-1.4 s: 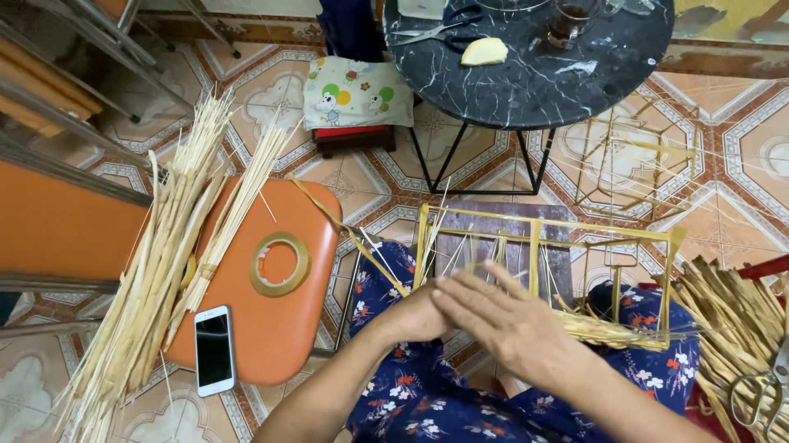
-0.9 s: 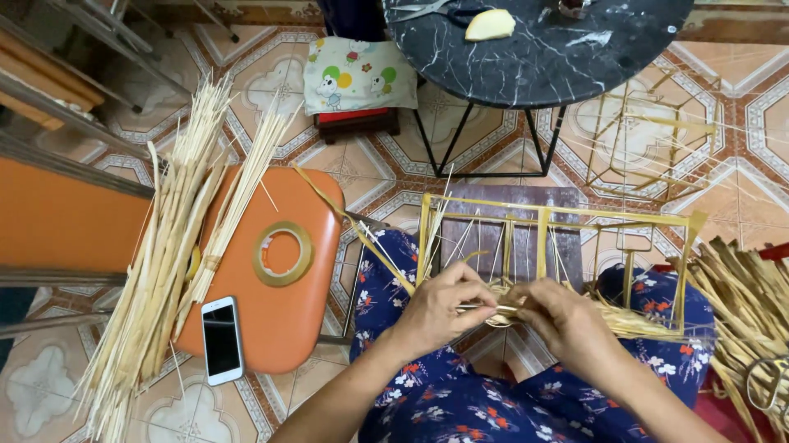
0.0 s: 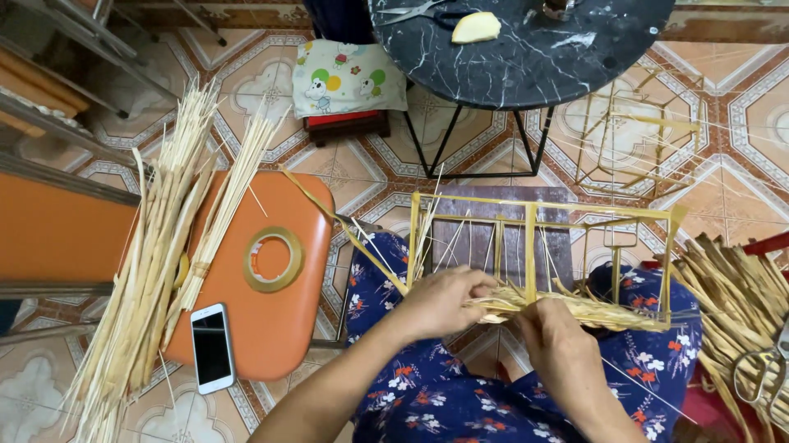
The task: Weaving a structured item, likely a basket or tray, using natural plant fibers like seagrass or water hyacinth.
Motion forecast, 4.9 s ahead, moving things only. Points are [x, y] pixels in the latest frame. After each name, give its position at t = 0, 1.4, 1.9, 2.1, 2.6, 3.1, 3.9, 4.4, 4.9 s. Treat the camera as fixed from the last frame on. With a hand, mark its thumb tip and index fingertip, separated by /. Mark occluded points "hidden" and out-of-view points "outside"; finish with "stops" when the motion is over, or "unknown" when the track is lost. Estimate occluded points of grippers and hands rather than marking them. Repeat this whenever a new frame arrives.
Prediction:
rectangular wire-frame basket, partly woven: [540, 263] [537, 254] [536, 253] [536, 252] [530, 254] [520, 249] [523, 251] [522, 251] [516, 251]
left hand: [483, 306]/[489, 287] [381, 212]/[373, 187] [557, 305]/[561, 267] [562, 301]/[560, 258] [551, 311]/[555, 266] [583, 276]/[566, 274] [602, 318]/[604, 306] [605, 315]/[597, 310] [595, 288]/[585, 286]
right hand: [520, 321]/[532, 316] [574, 358]/[573, 338] [561, 271]/[563, 262] [563, 273]/[569, 250] [619, 327]/[634, 304] [604, 285]/[604, 285] [612, 316]/[616, 310] [614, 299]/[614, 292] [612, 264]/[619, 265]

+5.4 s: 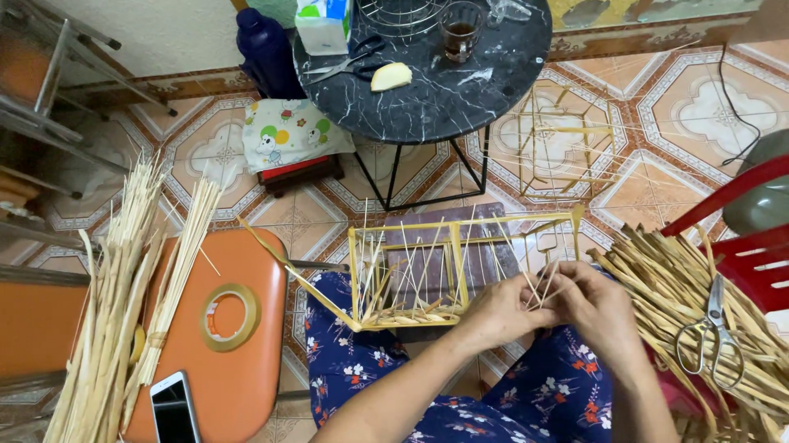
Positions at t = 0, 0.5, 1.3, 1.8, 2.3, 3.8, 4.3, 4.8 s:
left hand: [554, 311]/[541, 295] [556, 299]/[562, 289] [556, 317]/[548, 307] [570, 334]/[562, 321] [569, 332]/[563, 326] [537, 329]/[535, 333] [547, 326]/[541, 313] [549, 326]/[543, 316]
right hand: [564, 276]/[557, 271] [574, 323]/[578, 298] [573, 298]/[573, 289] [580, 301]/[576, 297] [597, 323]/[590, 311] [554, 302]/[550, 272] [567, 322]/[550, 299] [570, 327]/[574, 306]

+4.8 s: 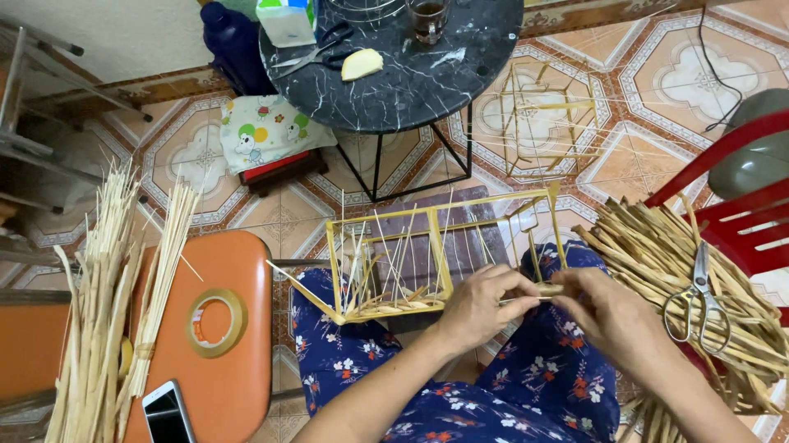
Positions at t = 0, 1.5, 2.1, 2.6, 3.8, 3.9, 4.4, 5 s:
left hand: [536, 306]/[529, 296] [534, 303]/[527, 291] [530, 289]/[519, 289] [547, 280]/[527, 285] [493, 267]/[468, 217] [494, 299]/[473, 246] [474, 293]/[483, 278] [486, 281]/[480, 282]
right hand: [556, 304]/[559, 283] [555, 298]/[567, 287] [549, 294]/[560, 294] [551, 294]/[551, 290] [553, 289]/[555, 279] [549, 284]/[553, 278] [540, 274]/[537, 262] [635, 220]/[628, 216]

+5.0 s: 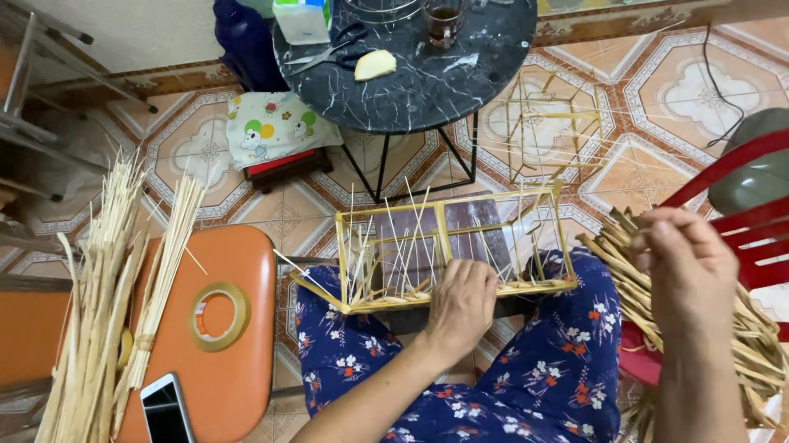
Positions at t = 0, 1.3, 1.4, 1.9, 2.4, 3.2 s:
rectangular wire-frame basket, partly woven: [451, 251] [466, 260] [465, 258] [462, 255] [466, 254] [477, 275]
left hand: [496, 282]/[491, 283] [363, 314]/[361, 308] [361, 314]/[360, 310] [381, 319]/[376, 307] [396, 314]/[396, 305] [391, 328]/[395, 319]
right hand: [648, 228]/[641, 224] [433, 312]/[436, 296] [426, 312]/[429, 297] [424, 315]/[421, 302] [432, 300]/[431, 297] [425, 330]/[424, 320]

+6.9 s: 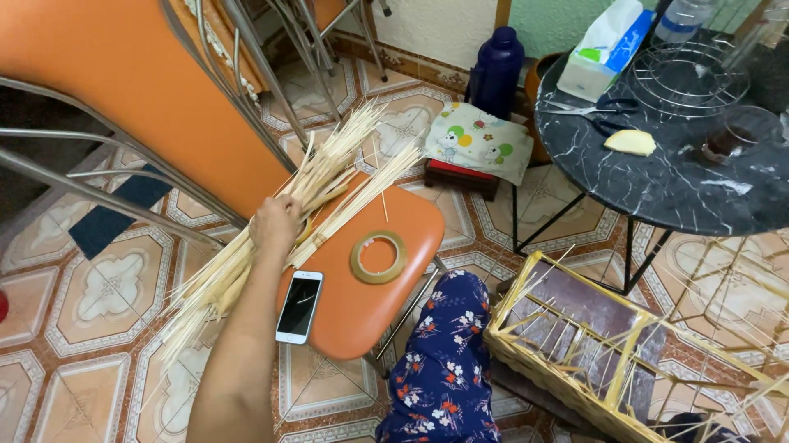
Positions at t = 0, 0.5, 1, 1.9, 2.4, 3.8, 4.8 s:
large silver scissors: hidden hidden [768, 409] [646, 376] [737, 404] [630, 393] [635, 401]
flat dried fiber strip: [302, 203] [287, 181] [420, 289] [555, 358] [550, 336] [569, 374] [606, 406]
left hand: [300, 201]/[295, 203] [280, 178]/[285, 181] [403, 304]/[416, 290] [585, 319]/[593, 315] [567, 339]/[573, 333] [601, 327]/[606, 320] [620, 357]/[618, 358]

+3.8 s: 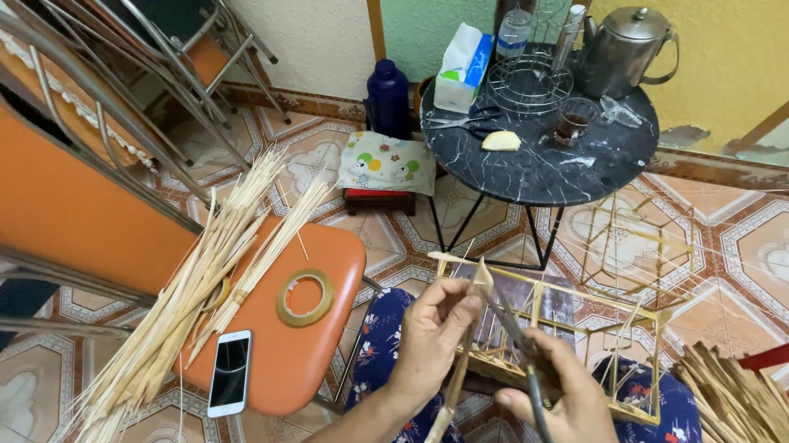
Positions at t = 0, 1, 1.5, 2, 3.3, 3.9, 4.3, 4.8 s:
rectangular wire-frame basket, partly woven: [542, 337] [542, 337] [542, 337] [542, 337] [542, 337] [543, 342] [537, 341] [524, 329]
large silver scissors: [524, 351] [540, 357] hidden hidden hidden hidden outside outside
flat dried fiber strip: [464, 351] [501, 369] [370, 386] [472, 409] outside outside outside hidden
left hand: [477, 302]/[482, 295] [501, 323]/[502, 324] [391, 335]/[405, 329] [455, 406]/[462, 406] [452, 420]/[452, 412] [406, 352]/[412, 352] [410, 352]/[411, 361] [387, 341]/[386, 346]
right hand: [500, 397]/[526, 334] [518, 395]/[531, 347] unknown

